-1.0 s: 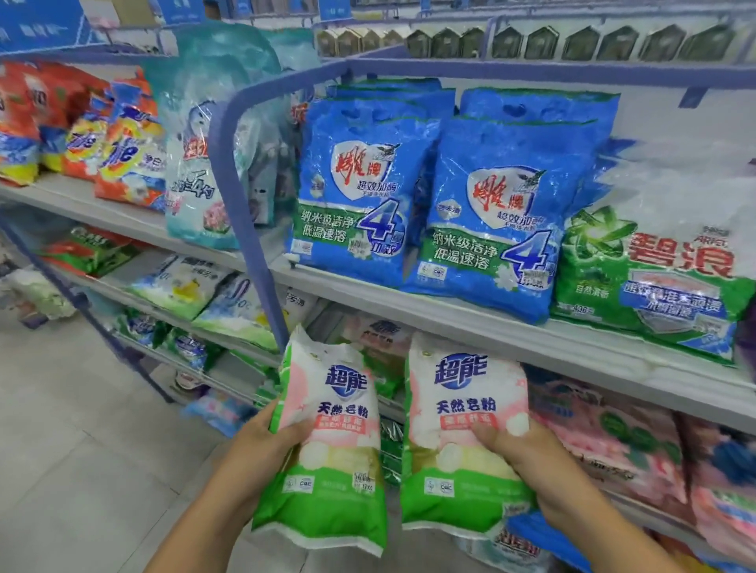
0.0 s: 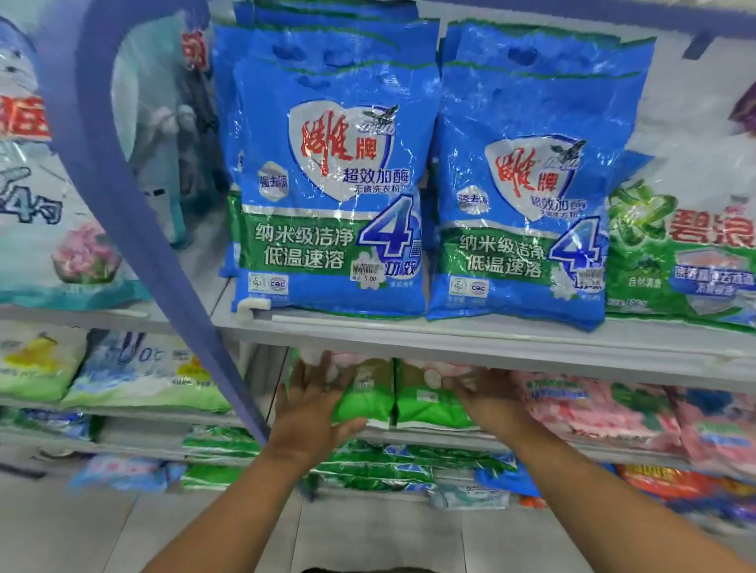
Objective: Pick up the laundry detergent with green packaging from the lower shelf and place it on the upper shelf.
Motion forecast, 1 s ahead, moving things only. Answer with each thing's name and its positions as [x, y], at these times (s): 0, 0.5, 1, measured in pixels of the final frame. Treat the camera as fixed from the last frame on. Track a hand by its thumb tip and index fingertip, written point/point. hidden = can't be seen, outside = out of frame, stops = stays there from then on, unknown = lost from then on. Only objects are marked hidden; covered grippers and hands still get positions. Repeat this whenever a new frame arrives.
left hand: [367, 417]/[354, 364] [382, 401]/[367, 372] [362, 392]/[356, 362]
right hand: [444, 379]/[458, 378] [418, 396]/[428, 361] [417, 411]/[430, 372]

